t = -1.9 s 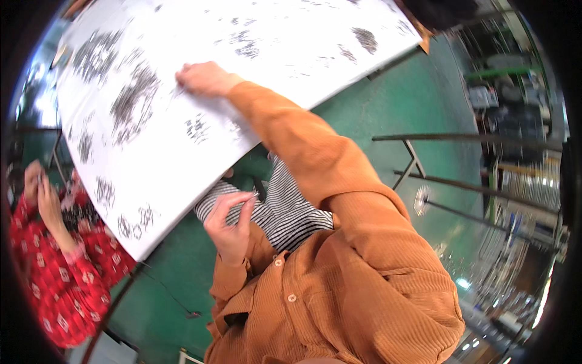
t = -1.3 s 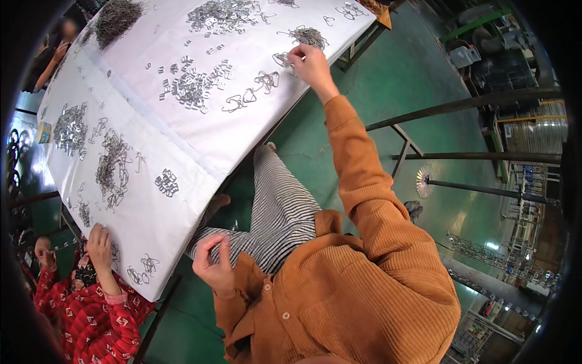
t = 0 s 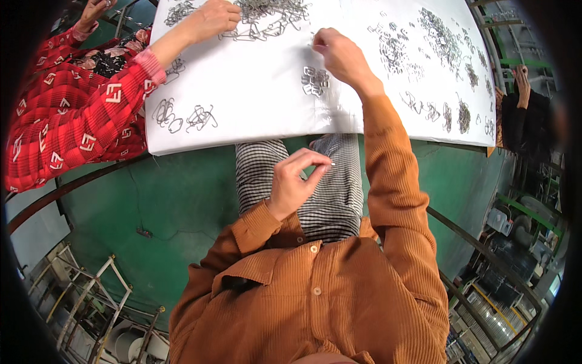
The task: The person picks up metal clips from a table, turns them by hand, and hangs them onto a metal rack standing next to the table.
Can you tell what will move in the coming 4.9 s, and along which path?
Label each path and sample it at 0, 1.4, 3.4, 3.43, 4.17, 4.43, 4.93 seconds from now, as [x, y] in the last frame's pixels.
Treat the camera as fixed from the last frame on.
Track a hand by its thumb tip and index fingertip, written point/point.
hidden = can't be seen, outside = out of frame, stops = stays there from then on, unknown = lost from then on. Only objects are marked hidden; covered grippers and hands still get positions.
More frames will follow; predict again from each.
small flat metal clip: hidden [305, 77] [326, 149] [327, 150] [329, 157] [328, 154] [324, 150]
bent wire hook: hidden hidden [289, 49] [289, 49] [308, 45] [316, 44] [331, 148]
left hand: [326, 166]/[327, 161] [301, 80]/[303, 72] [318, 152]/[324, 146] [319, 153]/[325, 147] [320, 160]/[326, 153] [320, 158]/[326, 151] [319, 156]/[318, 141]
right hand: [318, 46]/[319, 45] [331, 161]/[335, 160] [302, 53]/[302, 49] [301, 53]/[302, 49] [316, 45]/[317, 43] [323, 53]/[322, 51] [332, 153]/[334, 149]

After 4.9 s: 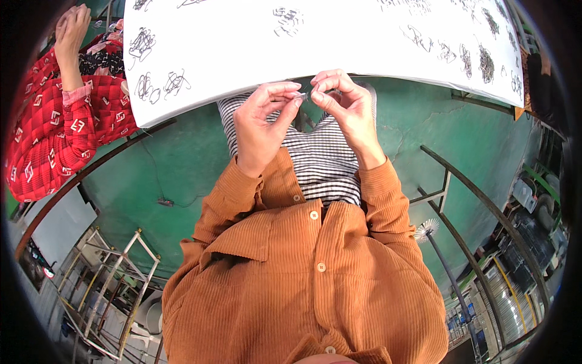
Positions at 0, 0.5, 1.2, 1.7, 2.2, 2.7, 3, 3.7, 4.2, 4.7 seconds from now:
small flat metal clip: hidden hidden [289, 79] [296, 99] [300, 119] [298, 111] [303, 106] stops
bent wire hook: hidden hidden hidden hidden outside [323, 97] [313, 98] [305, 100] hidden hidden
left hand: [297, 103]/[294, 86] [275, 73]/[277, 60] [284, 85]/[289, 73] [287, 103]/[301, 87] [289, 122]/[305, 109] [294, 117]/[299, 94] [299, 114]/[296, 82] [300, 116]/[296, 83] [281, 53]/[282, 39] [261, 37]/[263, 26]
right hand: [311, 98]/[314, 93] [310, 102]/[316, 98] [301, 102]/[308, 97] [304, 98]/[310, 90] outside [328, 95]/[323, 92] [318, 102]/[319, 101] [308, 106]/[308, 103] [303, 106]/[308, 104] [308, 110]/[313, 107]

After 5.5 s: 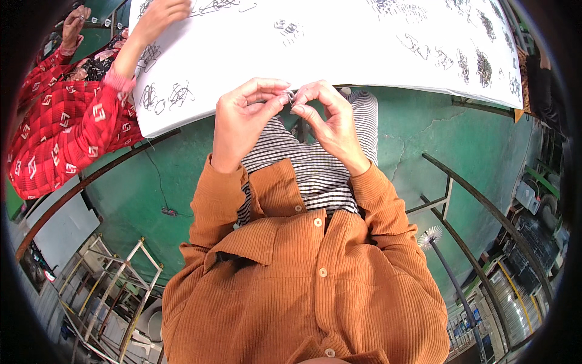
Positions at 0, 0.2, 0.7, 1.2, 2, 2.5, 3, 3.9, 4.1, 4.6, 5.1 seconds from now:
small flat metal clip: [290, 96] [282, 101] [263, 122] [269, 122] [290, 124] [290, 120] [290, 118] [294, 110] [297, 113] [303, 112] hidden
small flat metal clip: hidden hidden hidden hidden hidden hidden hidden hidden hidden [285, 40] [280, 102]
bunch of wire hooks: hidden hidden hidden hidden [218, 20] [226, 35] stops
left hand: [283, 99]/[284, 85] [275, 107]/[274, 94] [259, 125]/[260, 118] [262, 126]/[263, 120] [284, 130]/[286, 126] [285, 124]/[287, 119] [284, 122]/[286, 117] [294, 118]/[286, 95] [287, 111]/[289, 97] [280, 48]/[285, 40] [276, 108]/[276, 94]
right hand: [293, 109]/[299, 104] [289, 113]/[294, 107] [238, 11]/[240, 13] [470, 76]/[472, 72] [236, 15]/[218, 13] [243, 14]/[246, 13] [249, 13]/[240, 10] [299, 107]/[301, 102] [301, 111]/[305, 106] [303, 111]/[308, 108] [285, 114]/[289, 108]

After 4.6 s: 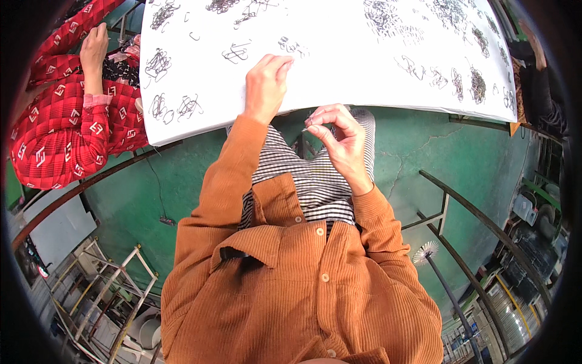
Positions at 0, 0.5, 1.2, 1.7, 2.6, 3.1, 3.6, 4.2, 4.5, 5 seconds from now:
small flat metal clip: [291, 59] [285, 119] [274, 129] [271, 129] [300, 136] [304, 138] [300, 130] [307, 133] [304, 138] hidden
bent wire hook: hidden hidden hidden hidden [242, 55] [273, 60] [306, 122] [309, 125] hidden hidden
left hand: [286, 67]/[291, 60] [281, 124]/[281, 111] [268, 135]/[270, 127] [269, 134]/[270, 126] [294, 142]/[298, 134] [296, 143]/[300, 135] [298, 136]/[295, 116] [301, 140]/[299, 118] [273, 91]/[277, 79] [278, 48]/[284, 40]
right hand: [306, 128]/[311, 125] [289, 130]/[293, 124] [235, 51]/[238, 51] [346, 52]/[345, 36] [251, 56]/[251, 55] [277, 61]/[279, 60] [308, 127]/[310, 125] [310, 128]/[313, 125] [312, 134]/[315, 132] [302, 139]/[306, 137]

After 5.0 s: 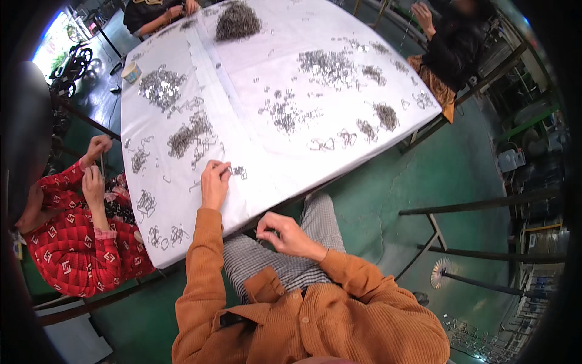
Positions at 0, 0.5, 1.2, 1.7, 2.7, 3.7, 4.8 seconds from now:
small flat metal clip: [231, 168] [213, 165] [245, 225] [249, 226] [258, 228] [261, 229] hidden
small flat metal clip: hidden hidden [230, 185] [230, 185] [230, 185] [226, 185] [243, 225]
bent wire hook: hidden hidden [199, 180] [199, 181] [253, 223] [257, 220] hidden
bent wire hook: hidden hidden [194, 191] [194, 191] [194, 191] hidden [204, 185]
left hand: [227, 173]/[229, 165] [214, 171]/[212, 166] [242, 227]/[234, 216] [248, 231]/[243, 223] [259, 234]/[249, 223] [225, 190]/[225, 184] [244, 230]/[242, 223]
right hand: [262, 235]/[263, 232] [263, 236]/[263, 235] [253, 227]/[253, 225] [215, 179]/[212, 179] [263, 226]/[263, 223] [265, 227]/[266, 224] [211, 181]/[210, 179]

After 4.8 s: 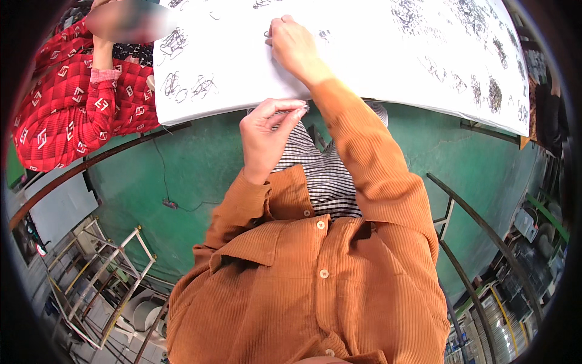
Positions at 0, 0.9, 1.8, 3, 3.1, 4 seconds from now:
small flat metal clip: [305, 107] [318, 115] [325, 117] [323, 122] [326, 116] hidden
small flat metal clip: hidden hidden hidden [321, 33] [321, 38] [322, 102]
bent wire hook: [268, 35] [336, 109] [371, 133] [328, 108] hidden hidden
left hand: [301, 113]/[302, 103] [311, 121]/[311, 109] [312, 123]/[311, 111] [321, 35]/[324, 29] [322, 38]/[323, 35] [314, 103]/[315, 92]
right hand: [276, 35]/[276, 32] [337, 98]/[334, 95] [358, 127]/[358, 124] [333, 126]/[336, 124] [335, 127]/[337, 126] [328, 109]/[333, 106]

